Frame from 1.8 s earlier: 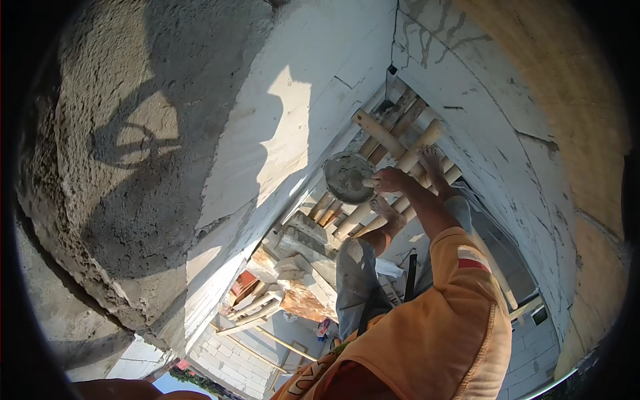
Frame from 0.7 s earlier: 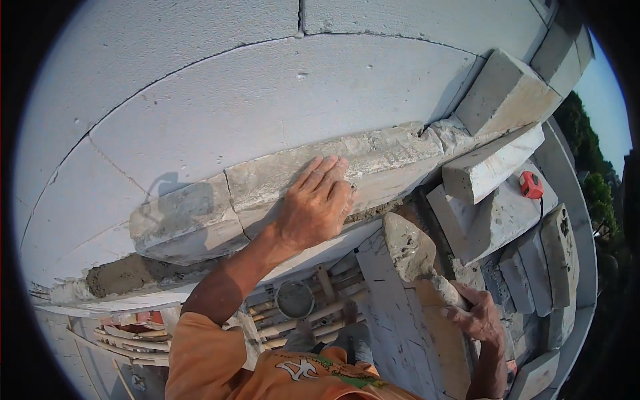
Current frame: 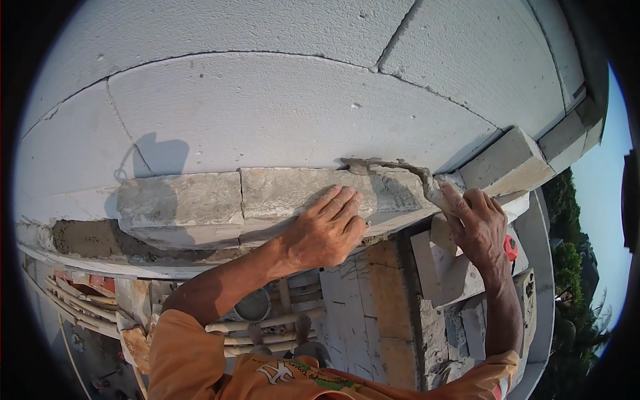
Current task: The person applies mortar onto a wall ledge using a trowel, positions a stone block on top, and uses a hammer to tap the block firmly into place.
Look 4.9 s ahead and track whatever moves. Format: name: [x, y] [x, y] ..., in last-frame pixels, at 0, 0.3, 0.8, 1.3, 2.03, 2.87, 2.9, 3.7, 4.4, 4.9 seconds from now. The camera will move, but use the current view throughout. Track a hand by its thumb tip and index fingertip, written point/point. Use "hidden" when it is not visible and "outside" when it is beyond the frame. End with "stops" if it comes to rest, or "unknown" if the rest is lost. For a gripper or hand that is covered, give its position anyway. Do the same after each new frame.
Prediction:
steel mortar trowel: [408, 170] [413, 173] [414, 175] [415, 168] [467, 166] [515, 388] [511, 390] [497, 361] stops
right hand: [453, 216]/[445, 186] [456, 216]/[452, 186] [455, 224]/[454, 194] [454, 217]/[453, 188] [476, 231]/[489, 201] [464, 395]/[458, 395] [464, 394]/[458, 395] [457, 384]/[464, 387] [439, 383]/[446, 385] [449, 379]/[443, 376]

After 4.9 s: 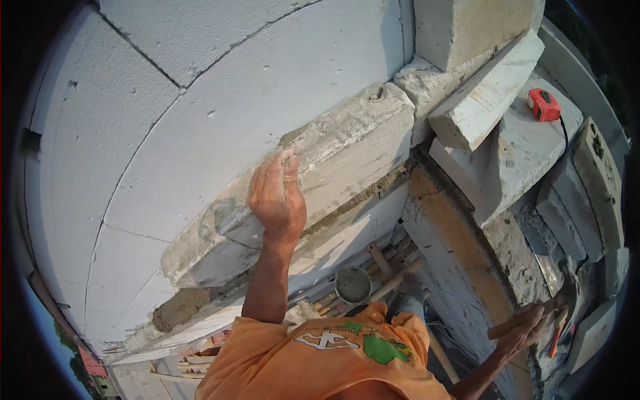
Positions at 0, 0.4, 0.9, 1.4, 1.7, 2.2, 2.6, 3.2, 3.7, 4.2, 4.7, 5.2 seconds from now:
claw hammer with wooden handle: [535, 313] [452, 229] [419, 212] [408, 194] [408, 179] [403, 194] [423, 206] [409, 194] [406, 203] [380, 186] [354, 188] [395, 179]
left hand: [293, 161]/[286, 150] [302, 162]/[295, 152] [313, 165]/[306, 150] [316, 165]/[308, 151] [314, 170]/[308, 153] [312, 172]/[311, 152] [313, 171]/[311, 150] [312, 166]/[307, 150] [327, 172]/[310, 149] [319, 176]/[307, 150] [317, 174]/[302, 152] [326, 172]/[296, 143]
right hand: [542, 308]/[537, 302] [442, 252]/[448, 234] [398, 237]/[402, 220] [395, 225]/[406, 192] [393, 222]/[399, 188] [387, 223]/[394, 194] [386, 243]/[400, 207] [387, 231]/[399, 193] [383, 215]/[389, 195] [374, 216]/[379, 190] [367, 213]/[366, 194] [378, 209]/[380, 191]

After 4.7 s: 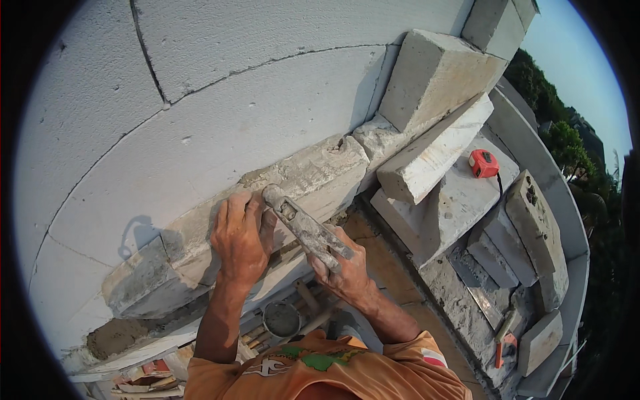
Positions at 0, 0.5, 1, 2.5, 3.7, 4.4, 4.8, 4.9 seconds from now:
claw hammer with wooden handle: [305, 232] [346, 227] [363, 249] [357, 247] [366, 242] [363, 237] [352, 236] [367, 243]
left hand: [272, 216]/[261, 193] [282, 215]/[258, 184] [277, 216]/[239, 178] [258, 214]/[238, 202] [274, 212]/[256, 208] [270, 214]/[255, 209] stops
right hand: [315, 256]/[316, 238] [326, 253]/[330, 237] [327, 258]/[331, 246] [340, 245]/[339, 247] [347, 237]/[337, 241] [355, 236]/[341, 249] [341, 238]/[336, 244] [350, 241]/[339, 246]

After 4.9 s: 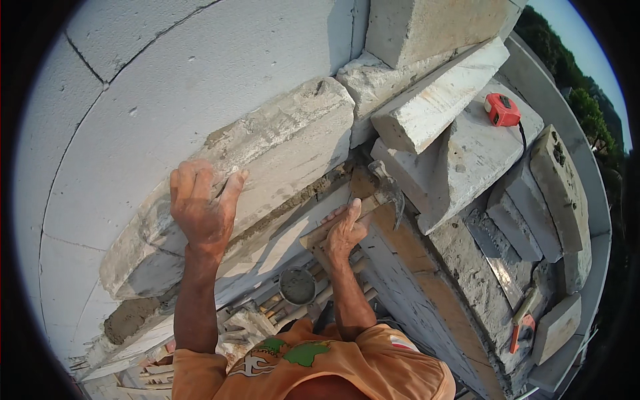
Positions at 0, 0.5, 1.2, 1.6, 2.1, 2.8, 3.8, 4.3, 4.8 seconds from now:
claw hammer with wooden handle: [370, 203] [345, 186] [349, 180] [353, 188] [351, 187] [350, 188] [355, 172] [351, 179] [353, 179]
left hand: [238, 176]/[219, 176] [244, 173]/[222, 175] [247, 176]/[226, 178] [239, 177]/[219, 179] [255, 173]/[237, 169] [162, 240]/[152, 215] [165, 239]/[156, 219] [168, 241]/[154, 216] [182, 234]/[155, 196]
right hand: [350, 201]/[340, 207] [340, 192]/[333, 200] [339, 182]/[329, 191] [340, 187]/[330, 197] [338, 185]/[332, 195] [334, 187]/[329, 199] [337, 172]/[335, 178] [335, 176]/[331, 186] [338, 177]/[331, 191]

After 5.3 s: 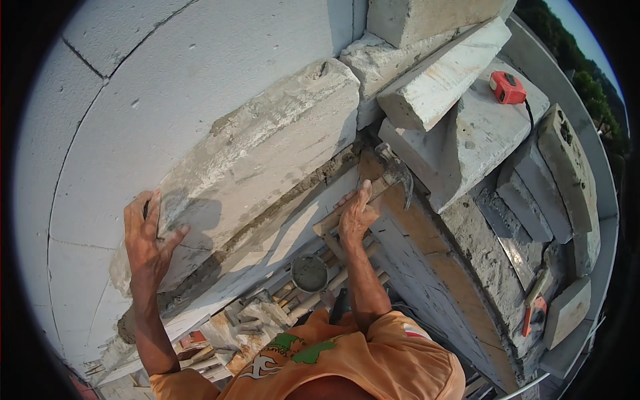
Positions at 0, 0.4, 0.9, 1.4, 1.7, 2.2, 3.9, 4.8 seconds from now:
claw hammer with wooden handle: [379, 186] [353, 177] [352, 179] [355, 178] [352, 173] [352, 175] [356, 171] [325, 170]
left hand: [181, 232]/[158, 195] [180, 232]/[156, 193] [179, 234]/[154, 196] [181, 233]/[155, 194] [184, 234]/[157, 193] [190, 228]/[160, 191] [188, 231]/[157, 194] [202, 230]/[161, 191]
right hand: [364, 181]/[357, 187] [341, 176]/[337, 184] [342, 177]/[330, 190] [346, 175]/[331, 189] [340, 173]/[331, 183] [343, 169]/[328, 189] [345, 166]/[337, 178] [277, 198]/[285, 184]

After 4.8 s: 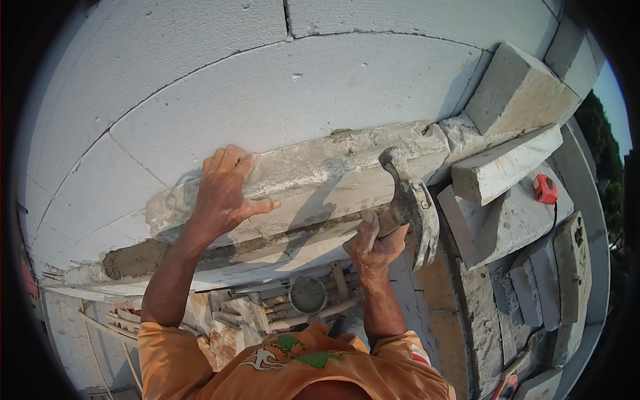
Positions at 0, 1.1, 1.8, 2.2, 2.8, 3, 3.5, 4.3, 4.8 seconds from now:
claw hammer with wooden handle: [405, 208] [394, 194] [378, 179] [395, 184] [383, 178] [398, 187] [388, 248] [320, 208] [318, 212]
left hand: [278, 213]/[251, 161] [278, 209]/[251, 161] [276, 206]/[253, 160] [278, 209]/[253, 161] [279, 209]/[253, 161] [279, 207]/[255, 158] [224, 211]/[203, 170] [186, 223]/[176, 209] [185, 220]/[149, 204]
right hand: [359, 214]/[368, 206] [364, 202]/[378, 196] [361, 195]/[377, 192] [361, 197]/[378, 195] [366, 193]/[378, 196] [373, 202]/[385, 207] [372, 258]/[383, 266] [303, 232]/[317, 220] [300, 235]/[317, 234]

